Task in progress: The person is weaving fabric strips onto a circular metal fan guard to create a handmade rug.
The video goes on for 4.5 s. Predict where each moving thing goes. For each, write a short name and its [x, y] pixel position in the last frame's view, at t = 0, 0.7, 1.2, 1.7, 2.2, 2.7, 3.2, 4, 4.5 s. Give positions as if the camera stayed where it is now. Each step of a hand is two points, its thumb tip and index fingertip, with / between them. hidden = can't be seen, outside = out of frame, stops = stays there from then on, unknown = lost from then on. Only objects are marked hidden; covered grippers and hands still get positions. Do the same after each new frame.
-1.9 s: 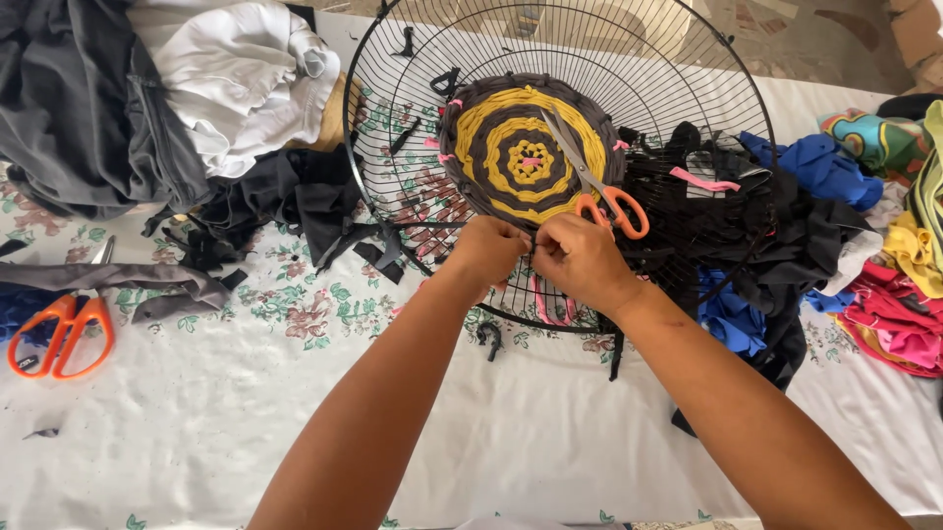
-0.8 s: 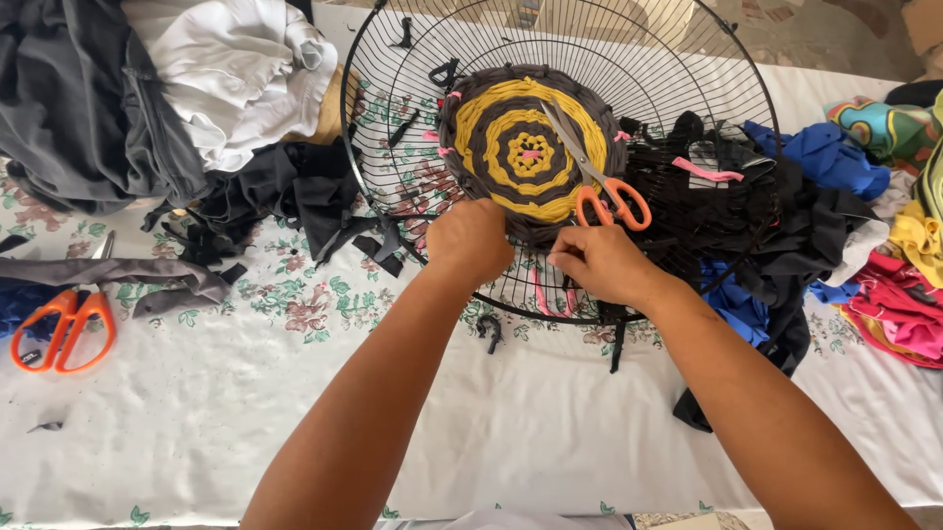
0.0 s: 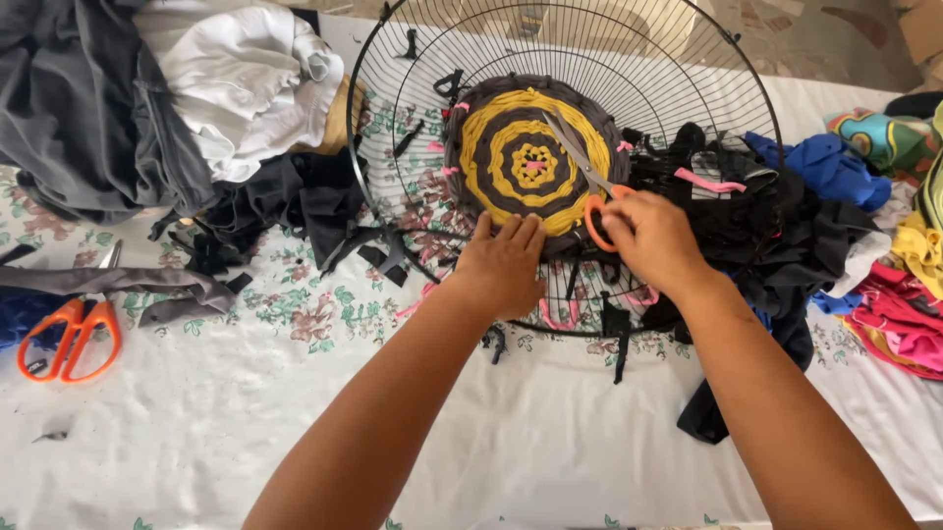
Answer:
orange-handled scissors: [597, 180] [595, 187] [609, 193] [609, 193] [609, 193] [602, 192] [654, 201] [615, 237] [617, 229]
left hand: [541, 271]/[550, 207] [533, 249]/[539, 247] [505, 247]/[502, 246] [510, 254]/[510, 248] [506, 252]/[510, 245] [482, 255]/[481, 260] [502, 266]/[505, 267] [527, 224]/[526, 217] [511, 241]/[515, 235]
right hand: [607, 219]/[607, 207] [616, 240]/[627, 189] [557, 244]/[546, 230] [556, 261]/[546, 253] [567, 258]/[557, 249] [640, 232]/[643, 193] [670, 234]/[685, 214] [635, 259]/[605, 218] [648, 257]/[621, 217]

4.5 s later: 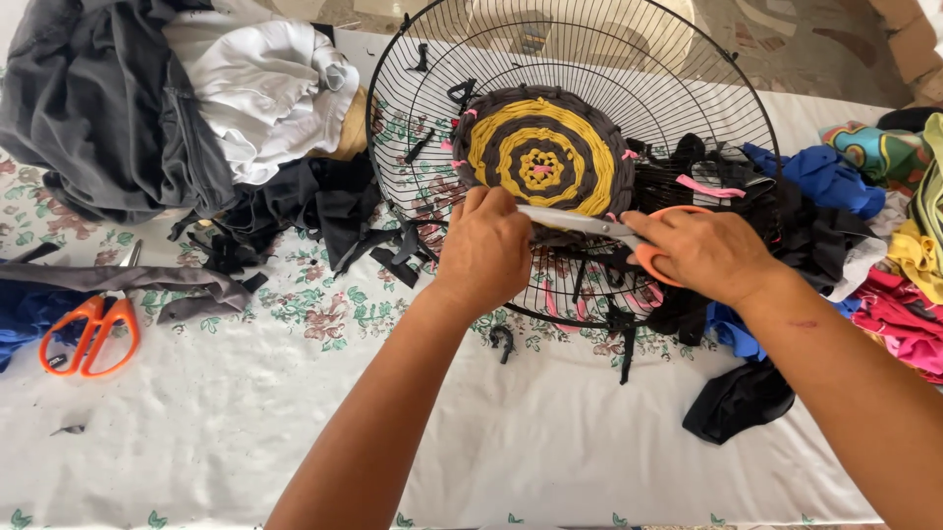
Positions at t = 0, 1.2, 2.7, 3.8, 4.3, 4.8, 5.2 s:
orange-handled scissors: [619, 231] [632, 241] [596, 216] [588, 186] stops
left hand: [517, 241]/[520, 235] [528, 205]/[531, 204] [518, 240]/[517, 235] [545, 269]/[567, 278] [552, 305]/[557, 300] [555, 303]/[555, 292] [568, 299]/[553, 282]
right hand: [649, 258]/[623, 219] [653, 282]/[641, 238] [602, 245]/[601, 212] [600, 208]/[608, 180] [574, 301]/[569, 288] [574, 300]/[568, 274] [575, 299]/[571, 282]

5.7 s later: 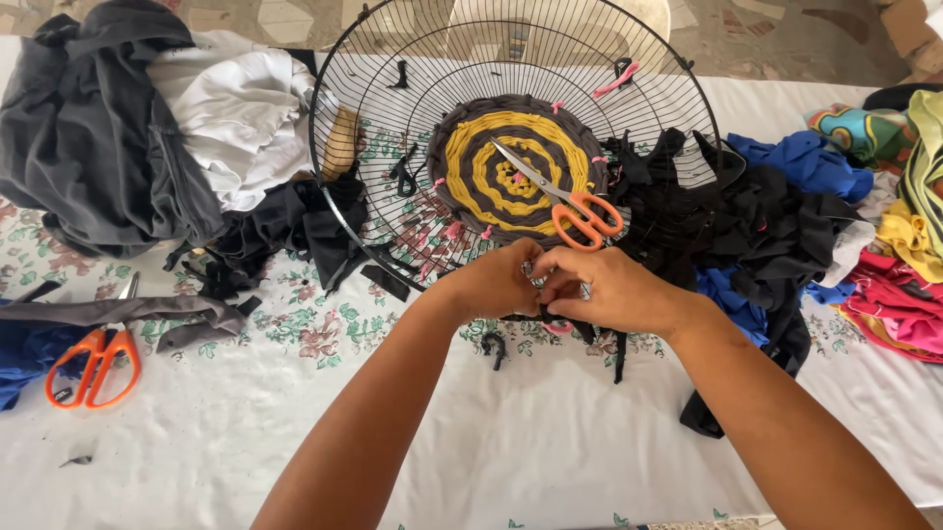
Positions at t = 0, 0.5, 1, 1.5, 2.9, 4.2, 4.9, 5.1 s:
left hand: [540, 312]/[547, 268] [545, 306]/[543, 273] [543, 310]/[549, 278] [528, 291]/[530, 295] [559, 312]/[558, 307] [549, 319]/[549, 293] [553, 316]/[553, 281] [546, 316]/[549, 282]
right hand: [556, 308]/[542, 282] [556, 312]/[535, 267] [564, 316]/[544, 290] [558, 322]/[540, 294] [564, 322]/[553, 293] [558, 333]/[524, 283] [574, 320]/[565, 311] [568, 333]/[566, 323]

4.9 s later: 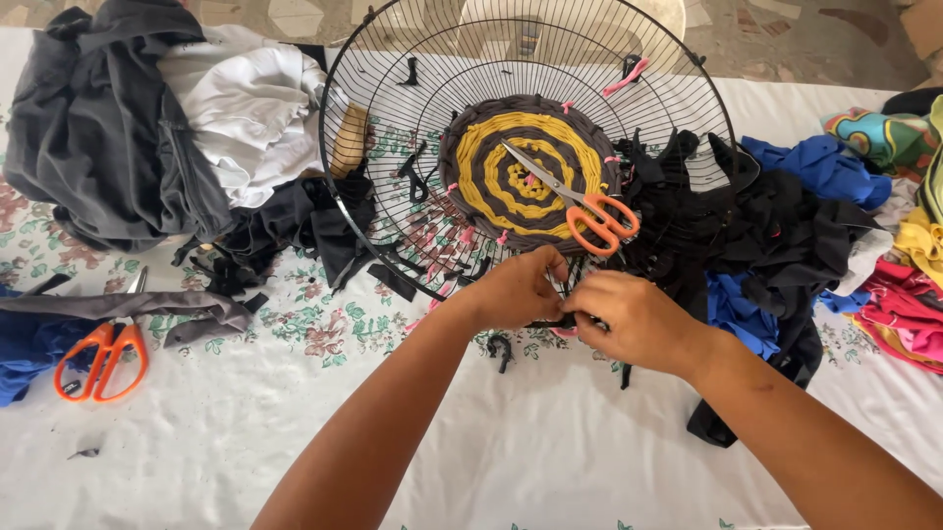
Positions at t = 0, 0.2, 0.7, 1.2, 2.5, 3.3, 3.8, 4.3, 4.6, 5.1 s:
orange-handled scissors: [573, 197] [573, 197] [573, 197] [573, 197] [573, 197] [573, 197] [573, 197] [545, 208] [560, 215] [604, 223]
black wire fan guard with woven rug: [529, 163] [525, 163] [523, 164] [522, 164] [523, 165] [516, 191] stops
black fabric strip: [563, 318] [560, 314] [567, 317] [558, 321] [563, 322] [547, 337] [549, 342] [541, 361] [552, 347] [534, 305]
left hand: [560, 316]/[560, 281] [553, 316]/[556, 281] [554, 321]/[554, 289] [554, 320]/[553, 288] [550, 326]/[549, 300] [522, 353]/[529, 336] [522, 306]/[514, 318] [559, 308]/[560, 311] [583, 302]/[599, 290] [539, 243]/[550, 214]
right hand: [581, 321]/[573, 312] [575, 334]/[573, 323] [583, 319]/[575, 311] [571, 328]/[572, 321] [577, 322]/[572, 319] [566, 311]/[567, 297] [579, 298]/[580, 277] [574, 276]/[580, 256] [578, 278]/[585, 237] [628, 273]/[613, 252]

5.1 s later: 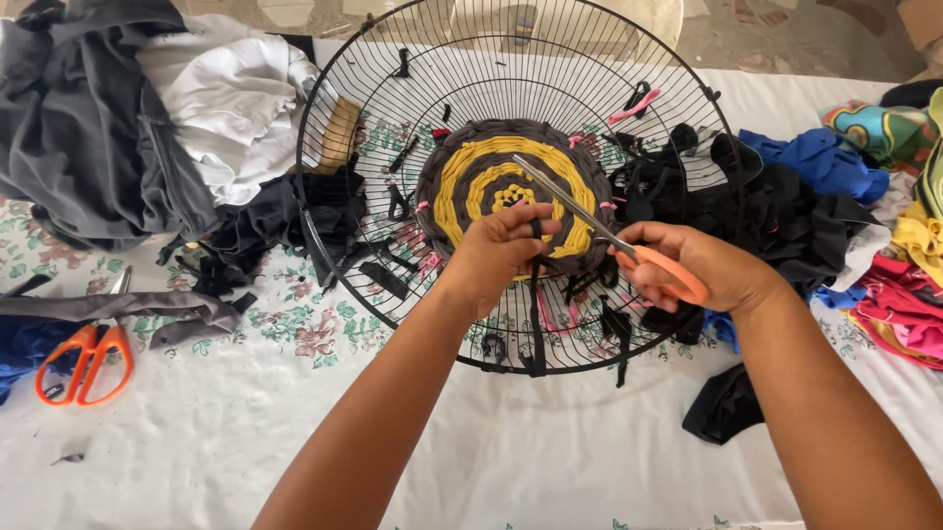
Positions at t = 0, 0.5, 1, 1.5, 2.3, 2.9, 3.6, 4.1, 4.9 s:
orange-handled scissors: [616, 241] [654, 278] [619, 289] [621, 294] [544, 227] [545, 234] [562, 251] [559, 262] [570, 281]
black fabric strip: [535, 306] [529, 305] [542, 308] [533, 315] [532, 271] [544, 294] [540, 297] [536, 306] [548, 314]
left hand: [540, 243]/[552, 212] [524, 267]/[519, 188] [534, 288]/[525, 184] [531, 299]/[540, 204] [538, 286]/[527, 255] [546, 300]/[535, 289] [542, 311]/[542, 287] [528, 312]/[524, 294] [544, 327]/[542, 325]
right hand: [632, 275]/[616, 252] [702, 312]/[658, 284] [664, 332]/[612, 291] [678, 330]/[630, 307] [549, 264]/[555, 242] [545, 282]/[559, 241] [553, 296]/[558, 266] [549, 308]/[560, 268] [555, 318]/[565, 288]

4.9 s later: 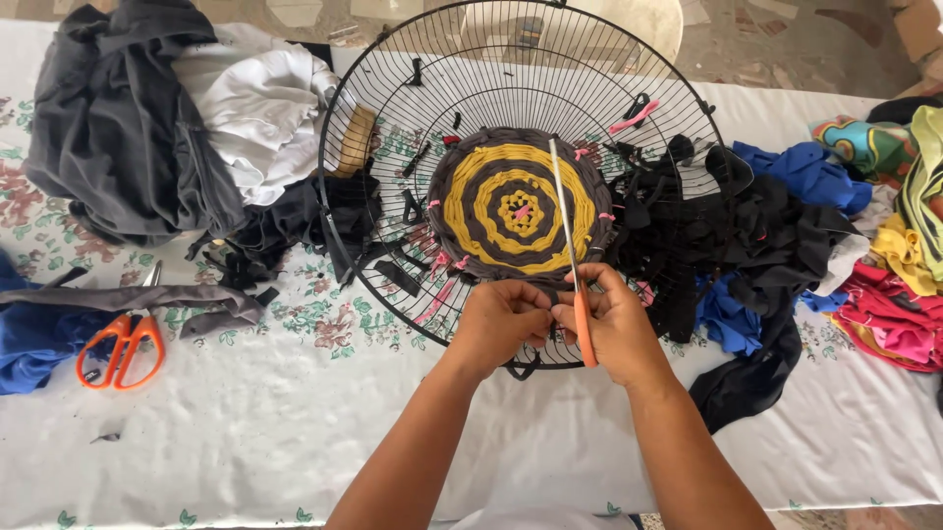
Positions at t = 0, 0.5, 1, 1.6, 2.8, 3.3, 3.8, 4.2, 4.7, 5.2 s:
orange-handled scissors: [575, 265] [567, 263] [585, 252] [596, 245] [671, 316] [664, 328] [672, 343] [680, 345] [684, 359] [688, 360]
black fabric strip: [551, 302] [551, 300] [563, 301] [567, 270] [555, 264] [560, 263] [562, 265] [556, 268] [554, 276] [560, 276]
left hand: [547, 314]/[546, 312] [549, 312]/[549, 307] [570, 321]/[560, 319] [571, 283]/[567, 281] [567, 279]/[551, 249] [580, 285]/[562, 250] [587, 292]/[569, 256] [574, 281]/[579, 268] [563, 279]/[560, 274] [570, 288]/[566, 269]
right hand: [558, 306]/[568, 278] [554, 306]/[572, 271] [567, 297]/[581, 264] [591, 290]/[587, 255] [681, 365]/[652, 325] [667, 367]/[649, 330] [671, 380]/[651, 352] [683, 386]/[656, 352] [686, 401]/[668, 371] [690, 405]/[674, 373]

